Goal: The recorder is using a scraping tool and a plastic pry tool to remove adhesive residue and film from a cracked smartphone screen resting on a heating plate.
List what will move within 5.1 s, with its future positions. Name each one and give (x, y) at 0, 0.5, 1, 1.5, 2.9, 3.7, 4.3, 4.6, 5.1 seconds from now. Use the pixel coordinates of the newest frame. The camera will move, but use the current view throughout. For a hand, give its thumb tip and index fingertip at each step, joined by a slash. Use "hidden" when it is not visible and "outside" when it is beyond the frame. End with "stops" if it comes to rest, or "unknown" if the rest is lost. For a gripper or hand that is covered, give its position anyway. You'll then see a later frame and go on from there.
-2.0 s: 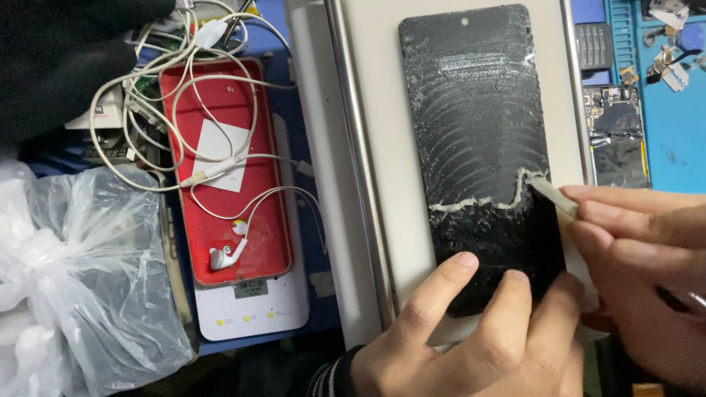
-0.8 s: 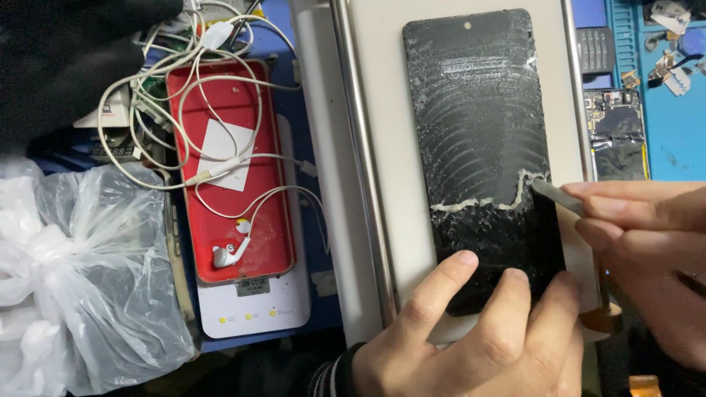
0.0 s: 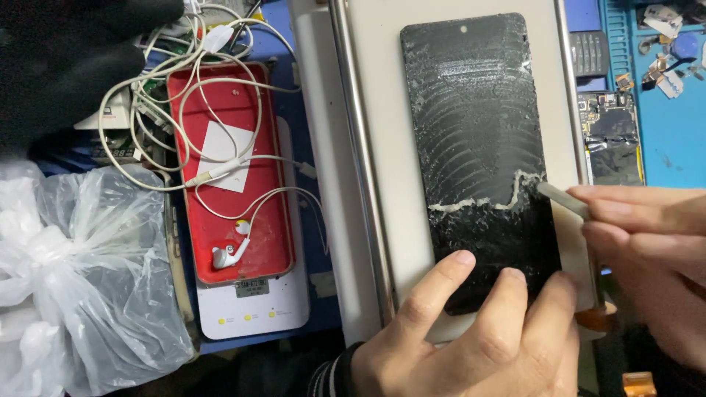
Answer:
thin metal scraping tool: (565, 200) (563, 205) (559, 200) (557, 198) (559, 197) (551, 200) (557, 203) (545, 193) (539, 193)
left hand: (571, 299)/(578, 295) (584, 303)/(578, 295) (586, 304)/(574, 295) (578, 302)/(574, 293) (576, 310)/(584, 300) (572, 308)/(582, 301) (577, 305)/(579, 299) (571, 306)/(574, 302) (568, 304)/(567, 300)
right hand: (605, 239)/(612, 236) (598, 245)/(597, 238) (595, 243)/(596, 242) (591, 239)/(586, 254) (597, 233)/(587, 236) (581, 235)/(584, 253) (591, 236)/(589, 238) (575, 237)/(570, 225) (579, 228)/(568, 224)

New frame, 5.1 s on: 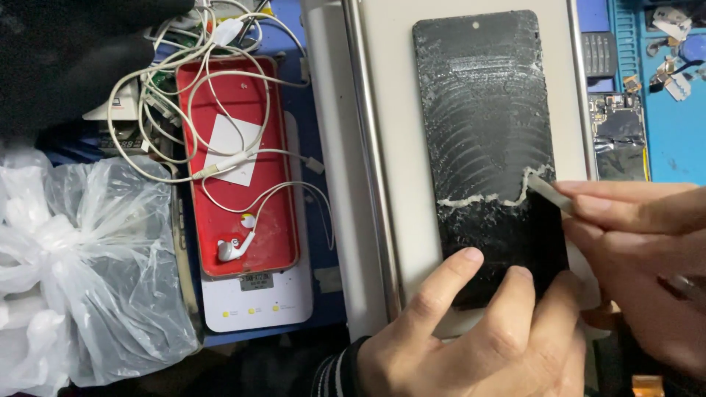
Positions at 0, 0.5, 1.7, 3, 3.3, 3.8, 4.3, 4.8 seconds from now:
thin metal scraping tool: (553, 195) (579, 230) (564, 216) (625, 209) (600, 218) (583, 218) (586, 227) (583, 235)
left hand: (585, 304)/(585, 301) (580, 306)/(583, 305) (578, 307)/(582, 300) (585, 299)/(588, 306) (568, 303)/(576, 303) (568, 301)/(573, 290) (566, 294)/(573, 290) (572, 306)/(576, 293)
right hand: (592, 232)/(581, 228) (617, 261)/(611, 229) (601, 254)/(594, 226) (646, 239)/(648, 214) (656, 239)/(654, 219) (626, 246)/(620, 226) (635, 251)/(630, 225) (643, 253)/(623, 238)

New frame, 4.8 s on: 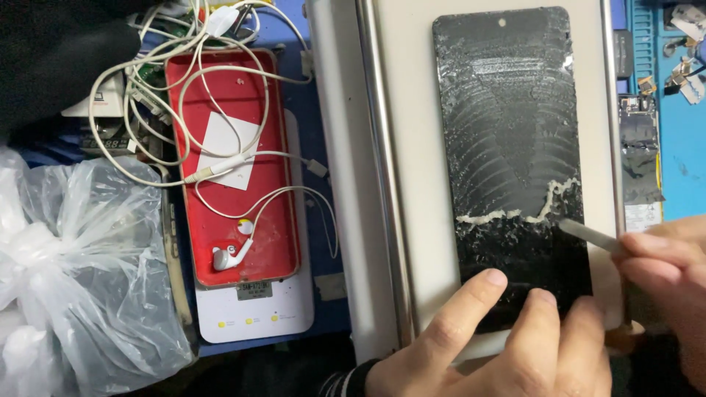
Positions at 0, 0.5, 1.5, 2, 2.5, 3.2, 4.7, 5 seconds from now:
thin metal scraping tool: (590, 236) (598, 233) (591, 236) (589, 232) (582, 231) (581, 229) (557, 202) (560, 203)
left hand: (596, 327)/(603, 314) (600, 323)/(606, 315) (594, 327)/(605, 320) (599, 330)/(607, 321) (605, 336)/(610, 327) (598, 331)/(605, 322) (605, 320)/(614, 318) (610, 325)/(622, 319)
right hand: (654, 257)/(632, 240) (643, 264)/(636, 233) (621, 279)/(616, 258) (637, 273)/(641, 237) (629, 275)/(626, 251) (632, 274)/(619, 238) (599, 268)/(614, 253) (602, 258)/(603, 246)

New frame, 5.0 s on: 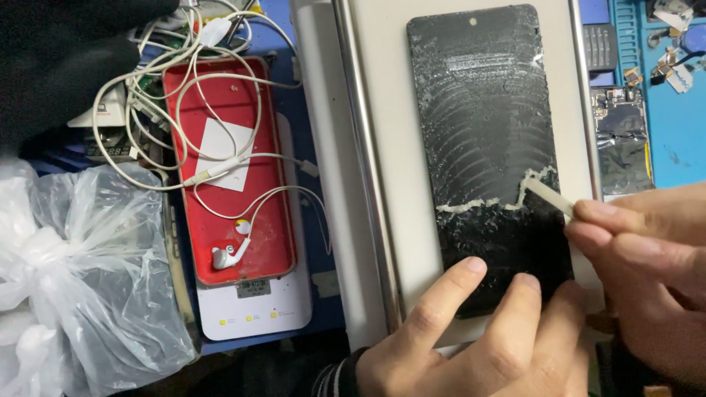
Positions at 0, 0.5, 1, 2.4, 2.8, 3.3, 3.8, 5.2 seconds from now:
thin metal scraping tool: (552, 197) (551, 195) (563, 195) (551, 187) (547, 184) (572, 213) (573, 195) (554, 189)
left hand: (584, 310)/(594, 304) (583, 312)/(593, 303) (587, 310)/(592, 299) (586, 313)/(587, 301) (591, 319)/(592, 306) (589, 312)/(593, 307) (598, 323)/(587, 314) (569, 315)/(582, 309)
right hand: (595, 250)/(595, 239) (588, 221)/(608, 239) (603, 234)/(615, 216) (596, 232)/(608, 230) (594, 231)/(609, 235) (605, 251)/(603, 252) (613, 245)/(603, 231) (605, 234)/(603, 213)

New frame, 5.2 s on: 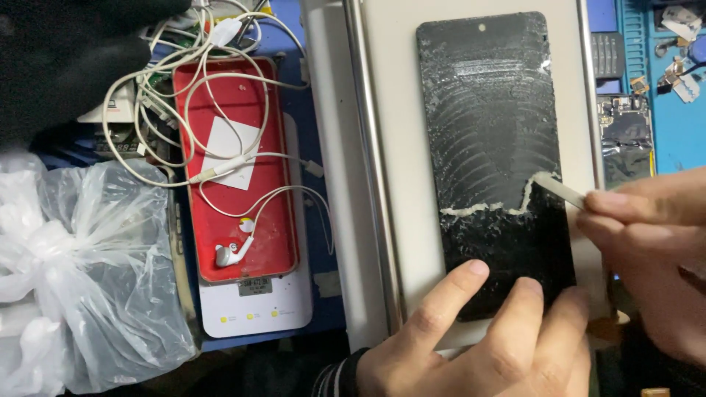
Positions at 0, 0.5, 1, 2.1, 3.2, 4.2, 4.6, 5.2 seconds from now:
thin metal scraping tool: (563, 192) (574, 185) (580, 200) (581, 207) (579, 206) (561, 219) (582, 233) (555, 218)
left hand: (580, 318)/(593, 312) (600, 319)/(594, 309) (598, 322)/(597, 315) (586, 315)/(600, 310) (574, 310)/(578, 307) (569, 320)/(575, 308) (570, 319)/(578, 312) (574, 315)/(582, 306)
right hand: (613, 238)/(612, 217) (611, 227)/(602, 219) (596, 255)/(588, 258) (607, 225)/(616, 213) (641, 236)/(625, 217) (618, 236)/(603, 247) (623, 253)/(621, 260) (621, 258)/(631, 231)

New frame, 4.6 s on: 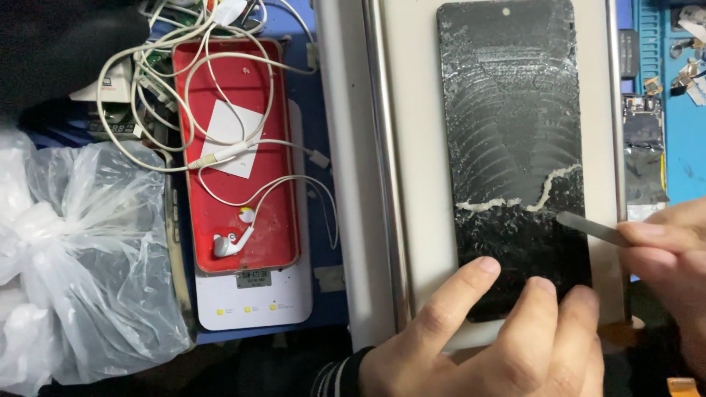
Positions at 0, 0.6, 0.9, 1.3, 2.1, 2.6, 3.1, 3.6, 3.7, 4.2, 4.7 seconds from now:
thin metal scraping tool: (590, 228) (562, 212) (574, 217) (565, 202) (575, 221) (564, 219) (584, 216) (581, 218) (560, 193) (563, 193) (568, 191)
right hand: (632, 250)/(629, 257) (628, 254)/(641, 227) (627, 250)/(625, 229) (625, 241)/(621, 215) (620, 250)/(619, 242) (614, 259)/(615, 254) (630, 257)/(637, 233) (608, 281)/(633, 243) (610, 250)/(641, 234) (615, 251)/(632, 233) (613, 235)/(606, 255)

